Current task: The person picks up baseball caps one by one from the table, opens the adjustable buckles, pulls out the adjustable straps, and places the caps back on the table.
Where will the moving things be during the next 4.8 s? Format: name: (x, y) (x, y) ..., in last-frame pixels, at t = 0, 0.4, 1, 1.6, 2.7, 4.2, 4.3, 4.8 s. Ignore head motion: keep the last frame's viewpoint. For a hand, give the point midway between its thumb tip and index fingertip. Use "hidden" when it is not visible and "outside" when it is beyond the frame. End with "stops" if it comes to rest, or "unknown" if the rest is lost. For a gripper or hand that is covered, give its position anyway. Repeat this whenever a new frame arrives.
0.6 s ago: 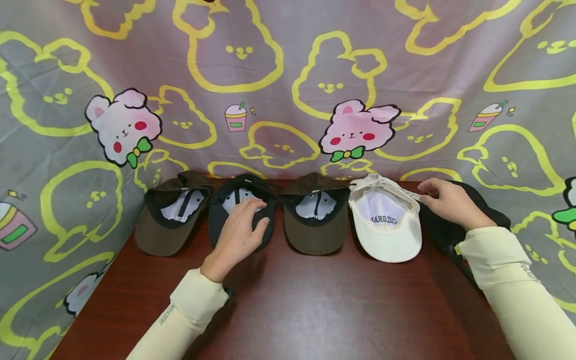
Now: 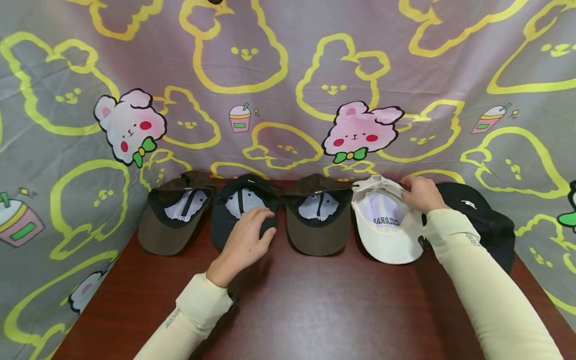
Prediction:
white baseball cap: (386, 219) (386, 220) (386, 222) (386, 222) (387, 216) (384, 190) (379, 191) (348, 198)
left hand: (274, 222) (272, 228) (269, 237) (267, 239) unknown
right hand: (405, 188) (403, 192) (401, 195) (403, 196) (408, 183) (402, 142) (393, 144) (358, 153)

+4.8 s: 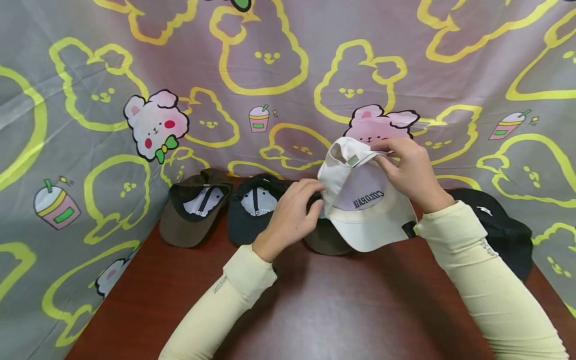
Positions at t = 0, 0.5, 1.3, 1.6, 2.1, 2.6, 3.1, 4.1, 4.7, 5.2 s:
white baseball cap: (364, 195) (350, 204) (347, 214) (345, 216) (343, 223) (338, 225) (338, 224) (336, 223) (335, 229) (336, 224)
left hand: (322, 196) (336, 167) (336, 165) (337, 164) (332, 167) (334, 161) (338, 161) (337, 168) stops
right hand: (374, 153) (351, 159) (355, 154) (341, 167) (340, 176) (338, 175) (339, 174) (343, 174) (342, 174) (347, 168)

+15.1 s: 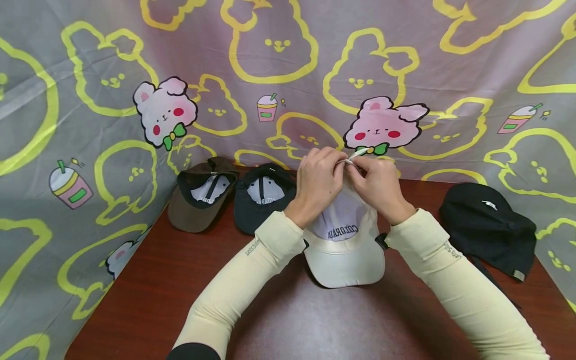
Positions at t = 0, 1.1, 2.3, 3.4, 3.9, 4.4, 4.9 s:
right hand: (348, 167) (352, 165) (351, 168) (355, 157) (353, 159) (354, 160) (356, 157)

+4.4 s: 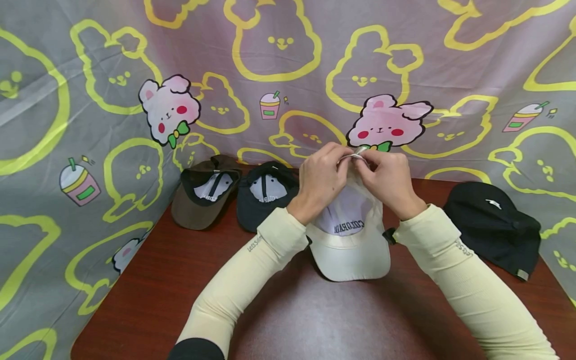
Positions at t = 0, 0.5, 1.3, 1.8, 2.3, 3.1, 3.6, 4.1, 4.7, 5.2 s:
white baseball cap: (347, 221) (346, 219) (349, 219) (349, 219) (349, 220) (383, 199) (419, 177) (414, 191) (409, 205) (409, 210)
left hand: (351, 154) (344, 151) (351, 154) (350, 154) (350, 157) (333, 178) (311, 184) (305, 188) (303, 195) (301, 198)
right hand: (357, 158) (359, 155) (363, 151) (354, 158) (355, 158) (402, 144) (461, 108) unknown

